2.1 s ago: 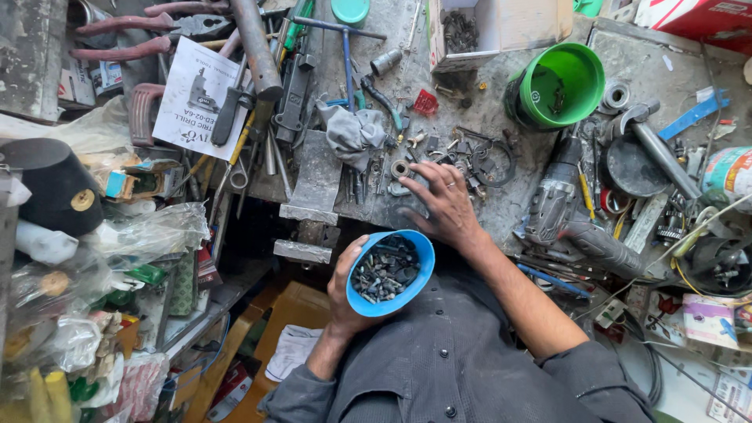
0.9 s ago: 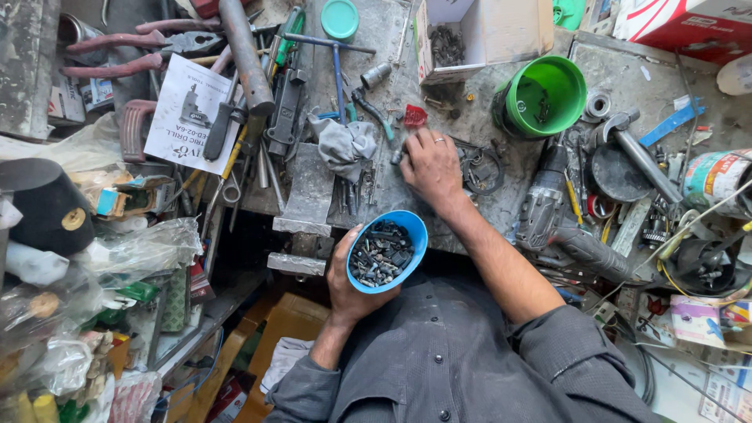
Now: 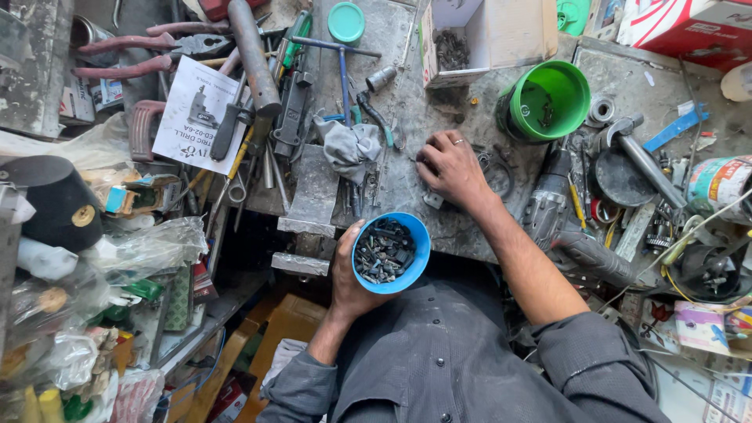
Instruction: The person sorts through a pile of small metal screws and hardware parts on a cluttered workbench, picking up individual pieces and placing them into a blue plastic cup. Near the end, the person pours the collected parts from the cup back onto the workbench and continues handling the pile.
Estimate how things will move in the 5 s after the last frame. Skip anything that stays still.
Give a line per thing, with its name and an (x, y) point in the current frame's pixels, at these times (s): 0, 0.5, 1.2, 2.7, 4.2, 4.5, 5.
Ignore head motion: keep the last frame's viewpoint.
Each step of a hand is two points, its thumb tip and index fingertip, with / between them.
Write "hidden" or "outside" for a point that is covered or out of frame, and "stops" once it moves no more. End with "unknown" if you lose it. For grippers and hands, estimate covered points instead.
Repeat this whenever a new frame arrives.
small grey metal part: (432, 200) (432, 200) (432, 200) hidden hidden (459, 227) hidden
left hand: (405, 278)/(355, 231) (405, 279)/(355, 232) (407, 270)/(361, 224) (405, 276)/(356, 230) (399, 273)/(360, 220) stops
right hand: (420, 167)/(422, 157) (393, 155)/(397, 135) (437, 220)/(447, 198) (434, 166)/(445, 160) (428, 204)/(432, 176) (444, 234)/(454, 214) (407, 283)/(401, 263)

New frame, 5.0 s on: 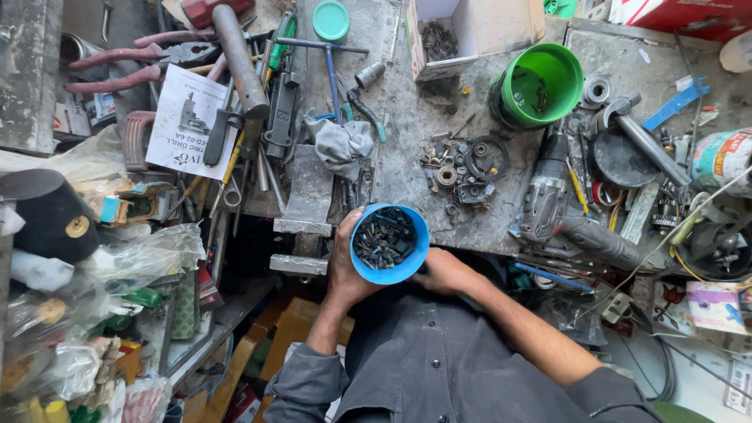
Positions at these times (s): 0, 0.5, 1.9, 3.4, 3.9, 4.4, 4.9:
blue plastic cup: (389, 243) (388, 244) (389, 244) (416, 183) (415, 179) (428, 165) (426, 156)
bunch of screws and small hardware: (384, 239) (382, 240) (385, 239) hidden hidden hidden (455, 162)
left hand: (402, 265)/(357, 213) (401, 265)/(358, 214) (400, 263)/(357, 215) (430, 224)/(389, 163) (410, 233)/(391, 175) (419, 215)/(415, 133) (417, 204)/(404, 118)
right hand: (410, 278)/(403, 258) (445, 189)/(448, 169) (436, 181)/(451, 150) (448, 144)/(410, 144) (461, 133)/(412, 145) (475, 115)/(422, 125) (494, 120)/(439, 119)

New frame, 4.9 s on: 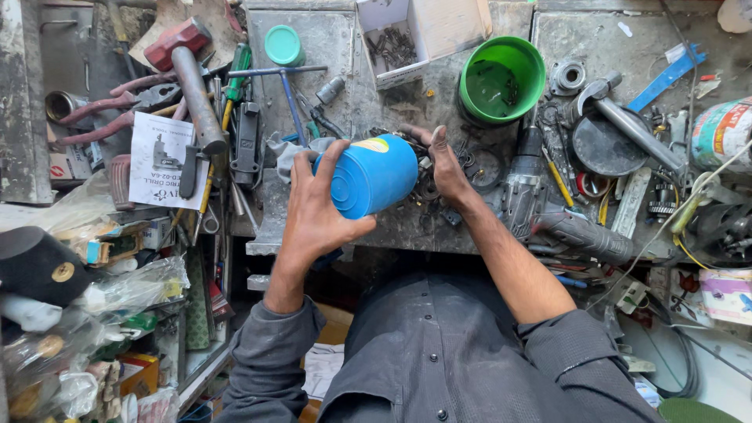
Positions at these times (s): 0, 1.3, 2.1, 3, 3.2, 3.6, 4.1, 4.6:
blue plastic cup: (371, 175) (317, 181) (332, 250) (355, 261) (366, 263) (386, 264) (415, 252) (715, 25)
dark rectangular block: hidden (447, 221) (447, 221) (461, 212) (472, 213) (463, 240) (400, 231) hidden
bunch of screws and small hardware: (418, 170) (389, 175) stops
left hand: (368, 222)/(343, 141) (316, 216)/(267, 152) (341, 309)/(280, 249) (364, 302)/(330, 281) (372, 303)/(339, 280) (384, 301)/(355, 277) (400, 289)/(386, 259) (324, 138)/(294, 111)
right hand: (443, 128)/(401, 127) (446, 123)/(417, 118) (367, 279)/(374, 251) (462, 222)/(468, 208) (476, 211)/(469, 202) (460, 248)/(460, 231) (444, 286)/(443, 258) (676, 79)/(730, 66)

